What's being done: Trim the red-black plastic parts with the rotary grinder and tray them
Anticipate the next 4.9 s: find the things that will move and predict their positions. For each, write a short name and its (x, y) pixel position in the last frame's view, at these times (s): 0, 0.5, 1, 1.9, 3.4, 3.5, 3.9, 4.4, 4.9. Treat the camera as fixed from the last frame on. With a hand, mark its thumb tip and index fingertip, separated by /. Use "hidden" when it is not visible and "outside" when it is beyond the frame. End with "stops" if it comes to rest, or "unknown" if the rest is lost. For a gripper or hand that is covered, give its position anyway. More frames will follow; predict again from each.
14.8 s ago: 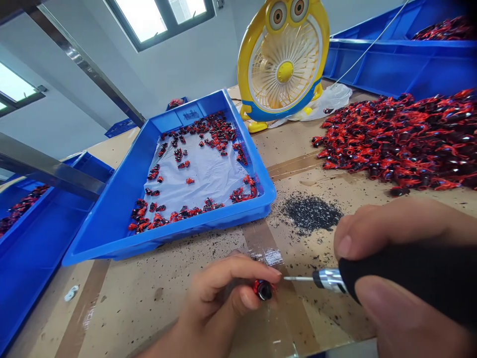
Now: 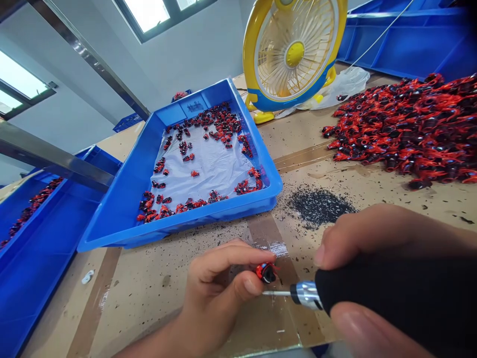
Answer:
red-black plastic part: (266, 272) (267, 274) (269, 276) (269, 275) (260, 281) (260, 279) (264, 276) (269, 277) (271, 273)
left hand: (266, 277)/(277, 261) (269, 283)/(280, 263) (274, 284)/(282, 264) (274, 280)/(282, 261) (258, 276)/(276, 269) (256, 275)/(273, 267) (265, 279)/(273, 265) (270, 282)/(280, 268) (272, 272)/(282, 266)

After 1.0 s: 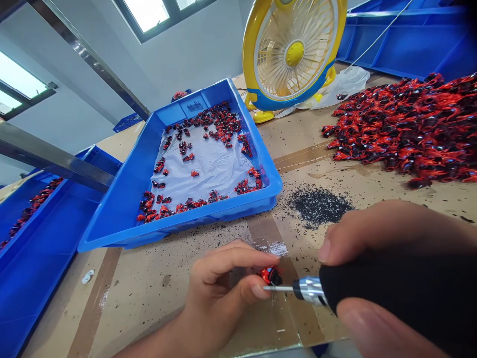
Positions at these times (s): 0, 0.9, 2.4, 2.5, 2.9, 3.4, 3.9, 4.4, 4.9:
black rotary grinder handpiece: (389, 287) hidden (392, 283) (391, 284) (388, 288) (384, 291) (392, 279) hidden (434, 163)
red-black plastic part: (270, 275) (269, 274) (261, 280) (260, 278) (265, 275) (270, 276) (271, 272) (288, 259) (321, 235)
left hand: (275, 283)/(283, 264) (275, 279)/(282, 260) (258, 275)/(277, 268) (257, 274)/(274, 266) (266, 278)/(274, 264) (271, 281)/(281, 268) (273, 271)/(283, 265) unknown
right hand: (343, 288)/(333, 266) (344, 281)/(331, 267) (338, 276)/(338, 252) unknown

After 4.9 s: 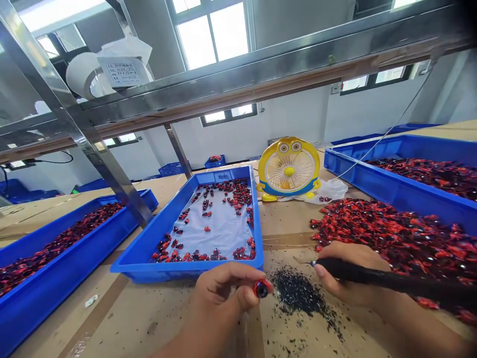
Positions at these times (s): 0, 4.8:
red-black plastic part: (261, 288) (296, 296)
left hand: (263, 289)/(264, 280) (299, 291)/(303, 290)

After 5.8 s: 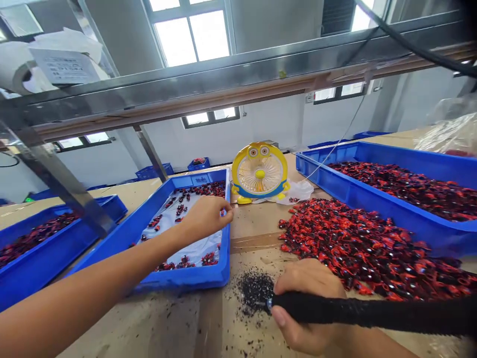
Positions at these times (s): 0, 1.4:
black rotary grinder handpiece: (320, 309) (307, 298)
left hand: (236, 215)/(233, 211) (192, 233)/(192, 226)
right hand: (273, 311)/(281, 301) (279, 290)/(278, 289)

